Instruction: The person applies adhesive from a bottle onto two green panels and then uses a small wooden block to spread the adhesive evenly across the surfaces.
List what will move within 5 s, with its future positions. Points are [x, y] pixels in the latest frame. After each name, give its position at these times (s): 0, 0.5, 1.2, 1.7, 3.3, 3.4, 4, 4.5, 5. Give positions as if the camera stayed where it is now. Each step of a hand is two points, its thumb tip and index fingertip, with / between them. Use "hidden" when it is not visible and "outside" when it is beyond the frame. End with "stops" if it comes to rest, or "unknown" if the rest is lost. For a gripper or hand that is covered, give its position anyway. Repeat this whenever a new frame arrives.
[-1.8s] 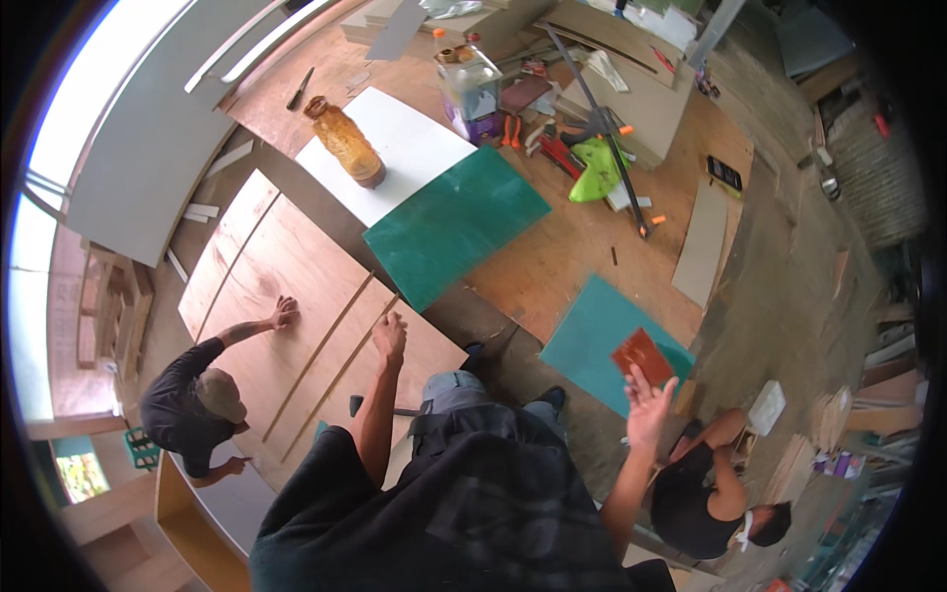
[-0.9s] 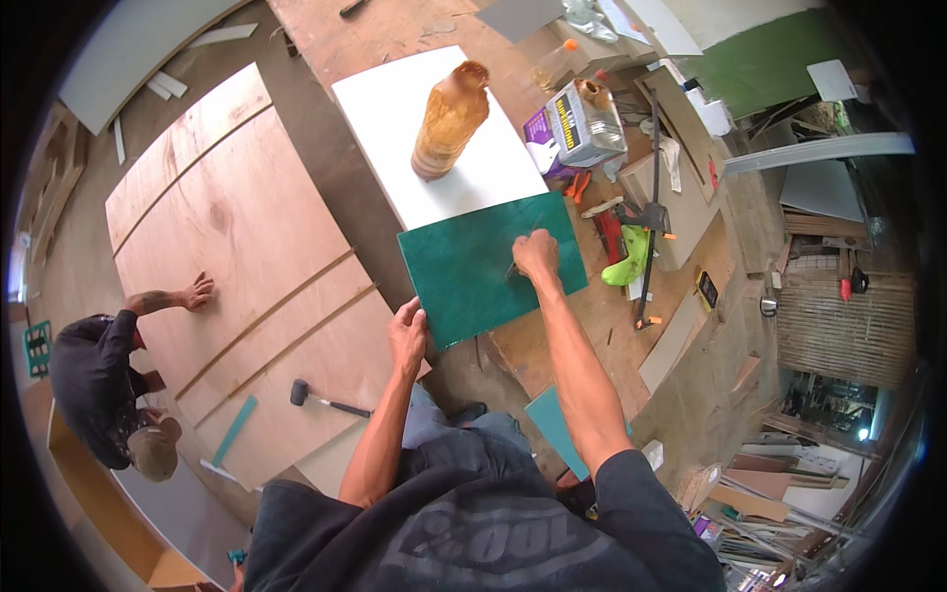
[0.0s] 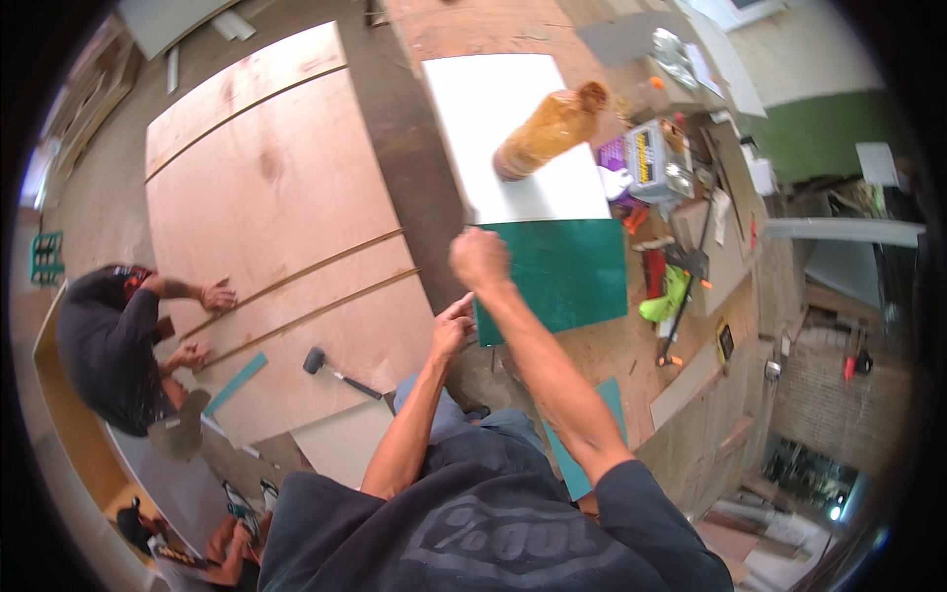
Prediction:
plastic bottle of amber adhesive: [547, 132] [547, 132] [568, 114] [666, 400] [696, 453] [695, 453] [696, 451] [698, 459] [693, 461]
small reddish-brown wooden spreader: [471, 222] [554, 293] [587, 486] [599, 489] [639, 486] [640, 487] [653, 491] [649, 493] [660, 482]
left hand: [469, 321]/[474, 296] [446, 306]/[450, 305] [563, 133]/[539, 84] [634, 373]/[669, 385] [678, 425]/[690, 436] [679, 425]/[690, 435] [678, 419]/[695, 433] [683, 425]/[698, 438] [675, 423]/[696, 430]
right hand: [460, 240]/[467, 251] [559, 304]/[557, 319] [584, 494]/[578, 494] [591, 497]/[588, 493] [630, 497]/[630, 492] [630, 497]/[630, 492] [644, 503]/[649, 496] [640, 505]/[645, 498] [650, 495]/[656, 489]

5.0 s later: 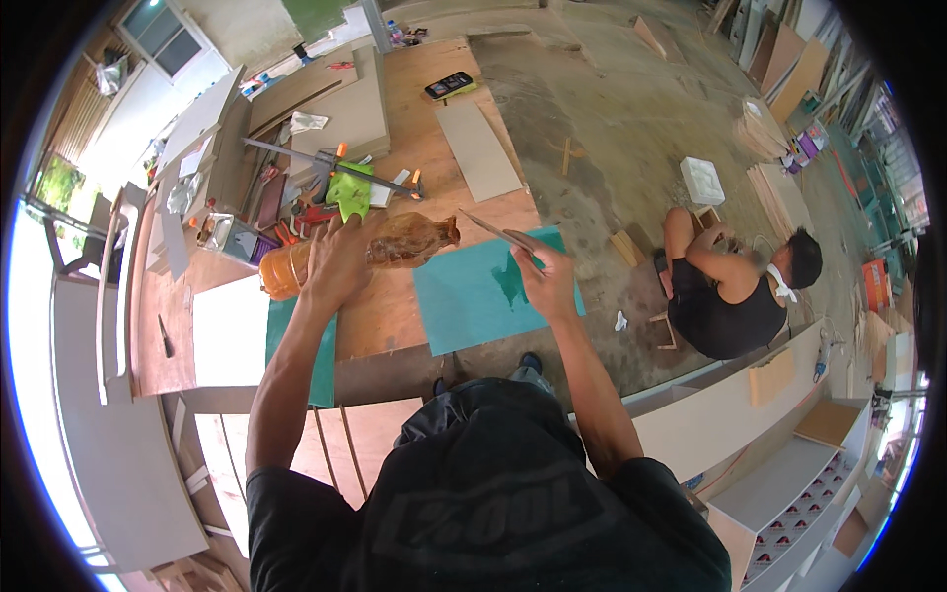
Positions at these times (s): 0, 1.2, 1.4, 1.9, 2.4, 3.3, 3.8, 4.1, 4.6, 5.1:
plastic bottle of amber adhesive: [355, 252] [333, 274] stops
small reddish-brown wooden spreader: [496, 232] [485, 283] [484, 281] [476, 358] [449, 282] [462, 352] [484, 264] [481, 259] [497, 294] [505, 285]
left hand: [355, 256]/[380, 211] [373, 280]/[326, 275] [383, 292]/[335, 283] [424, 293]/[419, 302] [425, 294]/[419, 309] [426, 293]/[416, 304] [422, 293]/[413, 306] [420, 292]/[413, 305] [417, 294]/[409, 305] [412, 297]/[406, 309]
right hand: [516, 249]/[513, 235] [508, 299]/[503, 290] [496, 292]/[493, 286] [477, 377]/[464, 367] [460, 289]/[452, 281] [478, 362]/[463, 352] [495, 273]/[485, 261] [494, 266]/[482, 260] [518, 303]/[506, 291] [526, 288]/[514, 286]

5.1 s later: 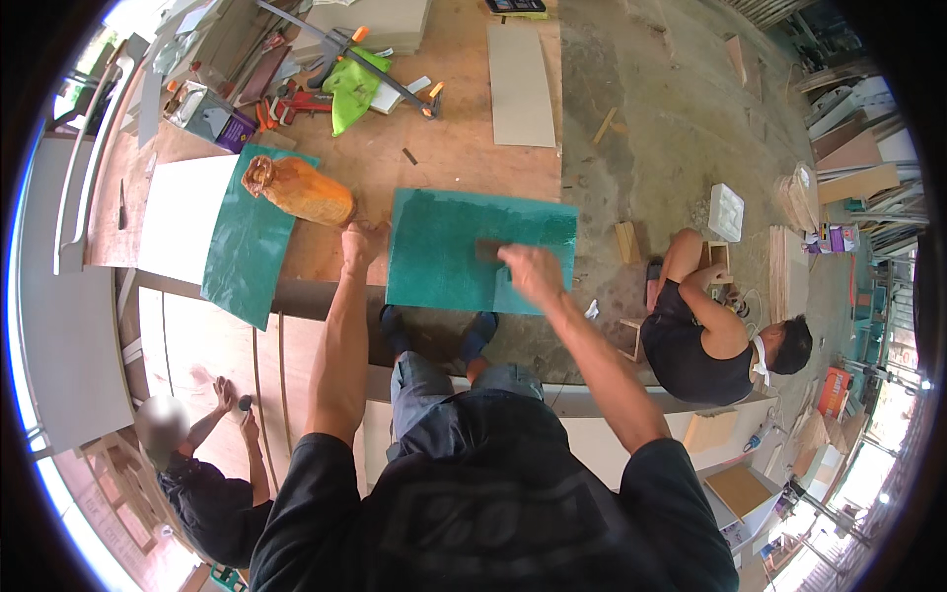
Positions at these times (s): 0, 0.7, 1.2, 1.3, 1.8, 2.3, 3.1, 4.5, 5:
small reddish-brown wooden spreader: [494, 250] [527, 231] [532, 340] [539, 299] [538, 245] [587, 348] [576, 344] [421, 266] [423, 279]
left hand: [386, 223]/[375, 234] [386, 222]/[375, 237] [387, 220]/[377, 233] [386, 219]/[375, 232] [384, 224]/[372, 237] [381, 219]/[370, 234] [393, 240]/[390, 215] [476, 302]/[485, 302] [488, 289]/[496, 289]
right hand: [517, 262]/[504, 255] [550, 240]/[538, 231] [554, 350]/[541, 338] [566, 313]/[554, 300] [561, 250]/[544, 247] [605, 353]/[594, 349] [593, 346]/[589, 337] [444, 276]/[433, 262] [437, 293]/[430, 282]

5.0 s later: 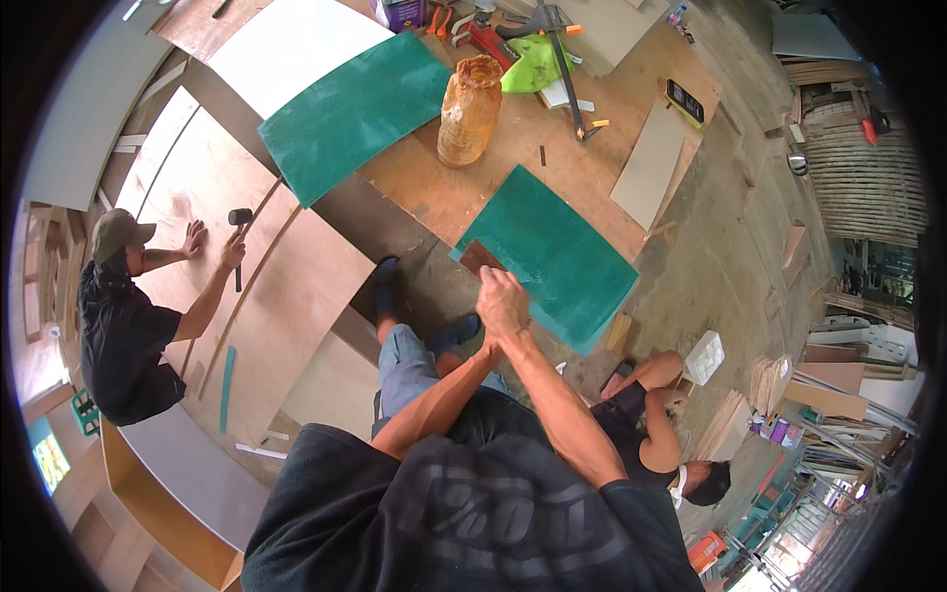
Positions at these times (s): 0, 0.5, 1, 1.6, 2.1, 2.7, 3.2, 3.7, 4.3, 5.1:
small reddish-brown wooden spreader: [482, 262] [480, 260] [432, 271] [500, 300] [500, 296] [497, 327] [545, 320] [568, 341] [555, 362] [587, 368]
left hand: [516, 303]/[522, 307] [518, 305]/[522, 311] [521, 310]/[523, 317] [432, 260]/[436, 259] [430, 247]/[436, 255] [426, 249]/[431, 248] [416, 249]/[422, 246] [449, 271]/[453, 270] [502, 295]/[504, 300] [505, 293]/[499, 298]
right hand: [487, 282]/[486, 269] [480, 280]/[478, 262] [443, 295]/[439, 285] [506, 321]/[504, 304] [510, 317]/[506, 302] [510, 342]/[505, 330] [543, 338]/[543, 322] [570, 358]/[569, 344] [564, 378]/[560, 364] [595, 376]/[585, 369]

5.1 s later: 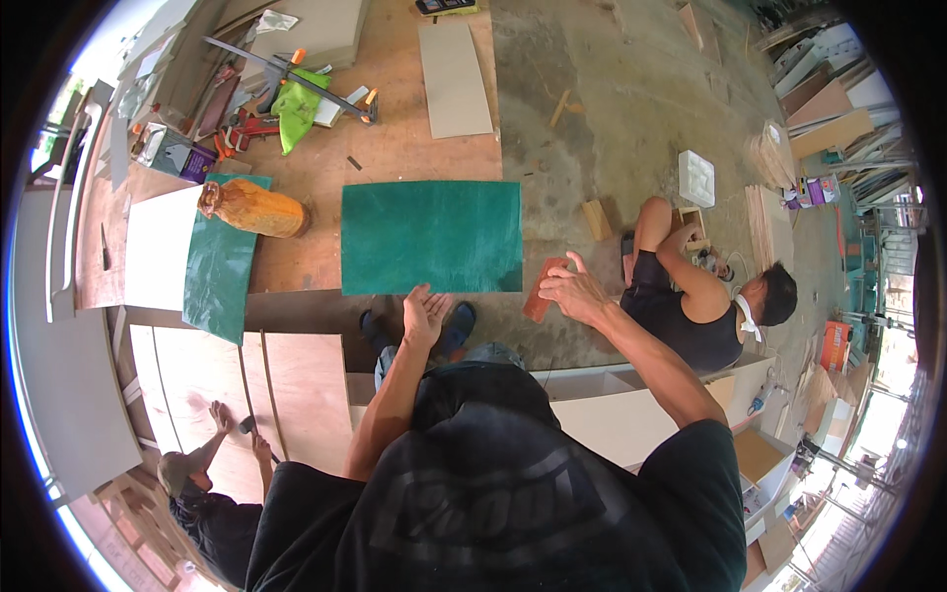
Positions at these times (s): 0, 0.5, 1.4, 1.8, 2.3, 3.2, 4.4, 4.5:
small reddish-brown wooden spreader: [545, 289] [529, 211] [534, 197] [549, 197] [501, 238] [498, 259] [512, 279] [510, 272]
right hand: [558, 290]/[544, 292] [552, 218]/[531, 214] [554, 202]/[532, 202] [561, 200]/[544, 203] [523, 251]/[502, 237] [529, 269]/[521, 257] [530, 291]/[517, 279] [527, 288]/[515, 276]

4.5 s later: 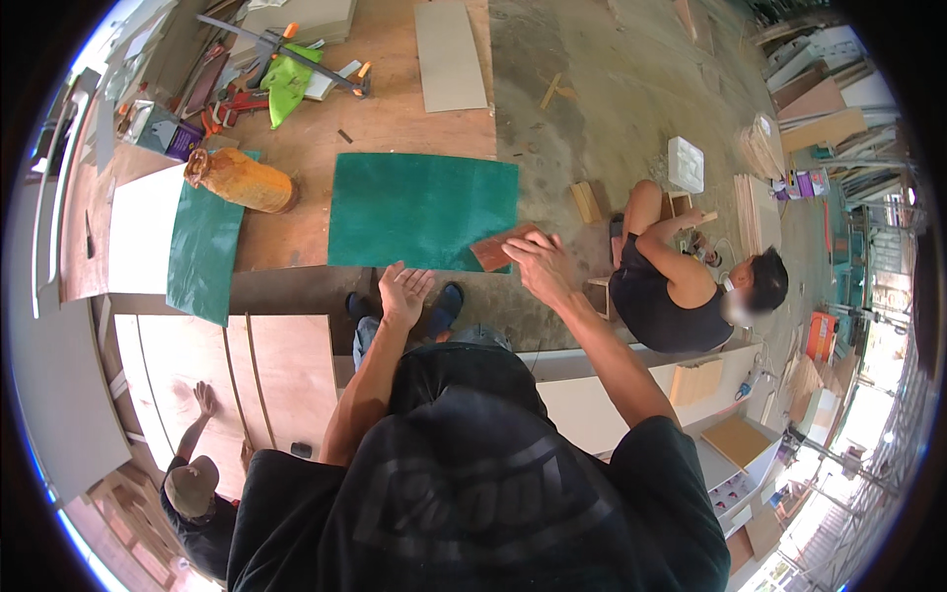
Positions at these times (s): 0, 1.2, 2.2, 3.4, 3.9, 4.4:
small reddish-brown wooden spreader: [503, 247] [529, 237] [421, 260] [222, 313] [201, 301] [200, 205]
left hand: [396, 261]/[415, 266] [392, 263]/[409, 265] [368, 264]/[398, 268] [196, 319]/[228, 302] [200, 325]/[229, 304] [208, 323]/[227, 305]
right hand: [521, 263]/[508, 251] [550, 246]/[531, 237] [443, 268]/[435, 257] [235, 310]/[228, 305] [210, 298]/[204, 293] [205, 208]/[208, 201]

